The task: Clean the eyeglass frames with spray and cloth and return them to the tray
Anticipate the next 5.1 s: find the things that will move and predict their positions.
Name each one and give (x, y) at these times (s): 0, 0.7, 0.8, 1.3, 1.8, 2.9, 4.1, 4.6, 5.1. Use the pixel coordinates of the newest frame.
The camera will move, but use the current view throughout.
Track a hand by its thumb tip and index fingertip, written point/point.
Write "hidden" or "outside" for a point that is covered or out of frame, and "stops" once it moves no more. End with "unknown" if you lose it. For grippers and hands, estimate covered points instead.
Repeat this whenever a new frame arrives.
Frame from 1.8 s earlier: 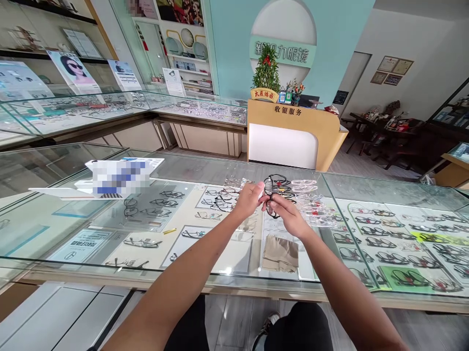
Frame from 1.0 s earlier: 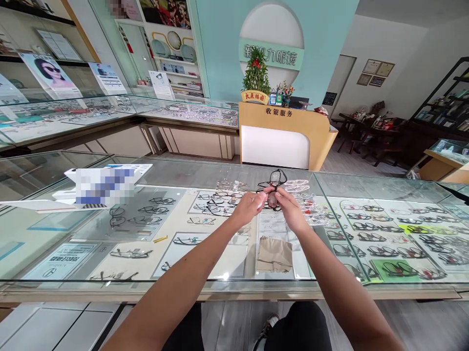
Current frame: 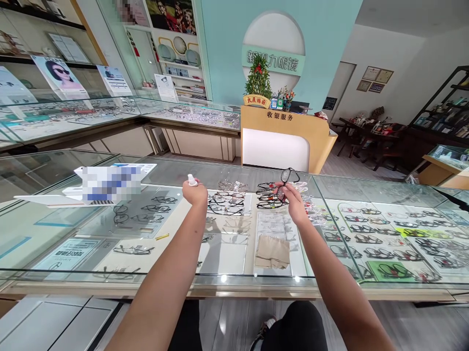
black-framed eyeglasses: (284, 184) (286, 184) (287, 183) (290, 182) (289, 182) (280, 185) (266, 197) stops
beige cleaning cloth: (273, 253) (273, 253) (273, 253) (273, 253) (271, 250) (255, 192) (259, 193) stops
left hand: (201, 186)/(198, 181) (200, 183)/(184, 176) (201, 178)/(185, 169) (281, 246)/(278, 235) (274, 246)/(278, 234) (257, 187)/(255, 182) (266, 185)/(266, 189) (265, 187)/(270, 188) (268, 191)/(270, 193)
right hand: (283, 187)/(275, 188) (284, 186)/(277, 188) (285, 186)/(278, 187) (288, 183)/(281, 185) (286, 184)/(279, 185) (279, 189)/(273, 193) (263, 200)/(262, 209) stops

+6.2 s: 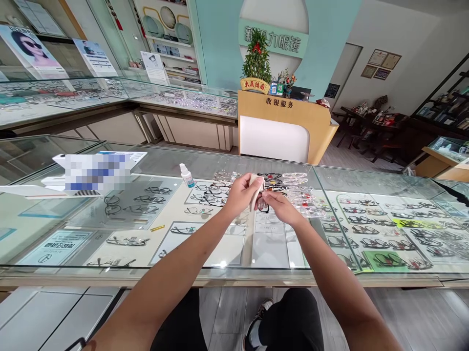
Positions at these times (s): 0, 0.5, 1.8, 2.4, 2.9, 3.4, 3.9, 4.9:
black-framed eyeglasses: (262, 194) (267, 188) (266, 192) (267, 193) (267, 191) (268, 189) (264, 193) (276, 181)
beige cleaning cloth: (256, 189) (258, 182) (258, 183) (259, 184) (258, 184) (258, 188) (255, 191) (266, 200)
left hand: (265, 178)/(259, 185) (267, 183)/(263, 181) (269, 190)/(264, 185) (268, 188)/(265, 187) (268, 190)/(265, 186) (263, 178)/(266, 184) (263, 175)/(262, 185) (276, 191)/(266, 199)
right hand: (262, 192)/(257, 207) (266, 188)/(262, 197) (266, 192)/(260, 202) (266, 194)/(260, 202) (266, 193)/(260, 201) (269, 188)/(262, 196) (263, 193)/(257, 201) (278, 178)/(270, 183)

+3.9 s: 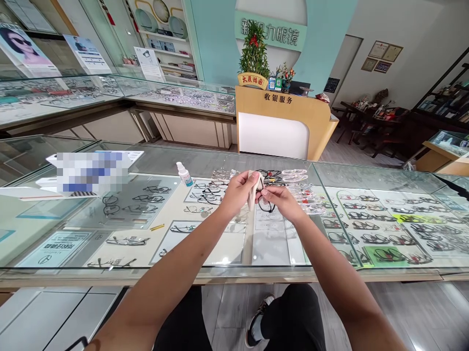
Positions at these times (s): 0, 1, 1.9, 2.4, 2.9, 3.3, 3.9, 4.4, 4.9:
black-framed eyeglasses: (263, 191) (275, 178) (273, 178) (274, 177) (274, 179) (272, 179) (272, 179) (292, 169) (290, 169)
beige cleaning cloth: (254, 189) (265, 198) (264, 201) (261, 199) (261, 200) (261, 202) (263, 203) (266, 214) (277, 243)
left hand: (261, 172)/(260, 183) (275, 188)/(265, 197) (276, 186)/(273, 188) (274, 185)/(271, 192) (271, 182)/(272, 190) (272, 182)/(272, 186) (271, 181)/(271, 190) (282, 195)/(274, 205) (295, 233)/(293, 232)
right hand: (262, 190)/(256, 199) (277, 176)/(269, 180) (273, 179)/(264, 186) (276, 178)/(269, 190) (274, 179)/(270, 196) (271, 180)/(267, 195) (272, 180)/(264, 186) (297, 168)/(288, 171) (295, 168)/(285, 173)

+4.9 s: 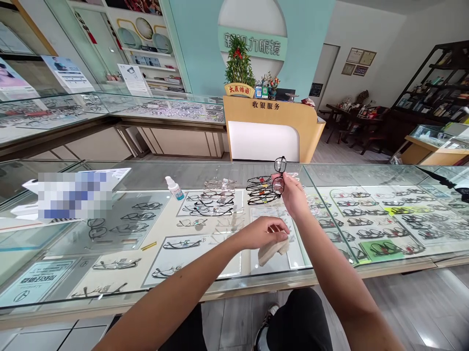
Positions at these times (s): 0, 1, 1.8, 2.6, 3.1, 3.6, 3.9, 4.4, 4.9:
black-framed eyeglasses: (279, 175) (273, 199) (256, 181) (255, 180) (256, 180) (250, 138) (254, 108) (252, 110) (253, 113)
left hand: (289, 237)/(288, 236) (268, 201)/(263, 183) (251, 183)/(241, 173) (251, 185)/(238, 178) (250, 186)/(238, 179) (240, 150)/(226, 136) (243, 120)/(220, 96) (242, 123)/(216, 96) (242, 126)/(214, 104)
right hand: (283, 173)/(275, 178) (273, 193)/(270, 208) (275, 181)/(270, 183) (261, 190)/(269, 183) (264, 186)/(273, 179) (265, 151)/(280, 142) (272, 124)/(292, 109) (267, 129)/(286, 112) (272, 128)/(283, 110)

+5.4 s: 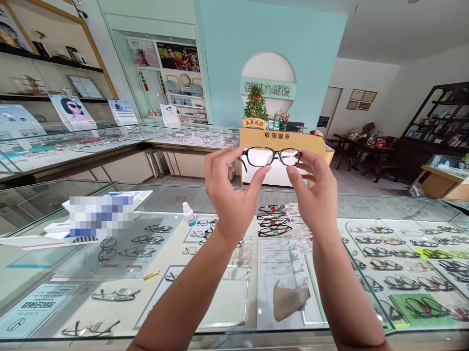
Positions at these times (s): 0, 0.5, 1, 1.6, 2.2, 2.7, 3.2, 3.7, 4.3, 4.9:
black-framed eyeglasses: (276, 155) (275, 153) (271, 157) (271, 154) (270, 153) (266, 152) (262, 149) (259, 151) (262, 157) (265, 210)
left hand: (268, 166)/(243, 150) (264, 161)/(248, 154) (267, 164)/(243, 152) (267, 163)/(247, 151) (261, 161)/(244, 151) (257, 161)/(239, 146) (256, 161)/(236, 142) (257, 161)/(231, 143) (257, 168)/(233, 149) (262, 217)/(248, 200)
right hand: (290, 167)/(296, 154) (290, 165)/(303, 156) (288, 168)/(294, 161) (291, 165)/(293, 155) (296, 166)/(292, 154) (297, 166)/(288, 153) (295, 167)/(287, 146) (290, 169)/(287, 145) (296, 175)/(294, 157) (287, 209)/(279, 206)

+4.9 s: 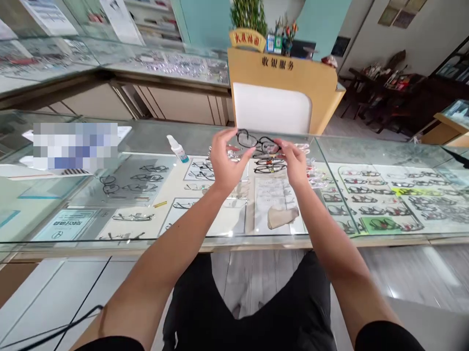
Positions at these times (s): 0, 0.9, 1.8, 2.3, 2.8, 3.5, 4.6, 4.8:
black-framed eyeglasses: (257, 142) (264, 151) (263, 155) (263, 156) (265, 154) (262, 153) (272, 185) (273, 185)
left hand: (255, 149)/(238, 131) (261, 155)/(251, 137) (258, 159)/(255, 137) (259, 159)/(254, 137) (259, 155)/(252, 149) (265, 157)/(261, 158) (271, 183)/(270, 187) (272, 182)/(270, 184)
right hand: (282, 142)/(274, 141) (272, 148)/(269, 151) (264, 154)/(265, 159) (265, 156)/(266, 159) (265, 153)/(269, 158) (264, 153)/(265, 155) (273, 166)/(270, 167) (272, 167)/(269, 168)

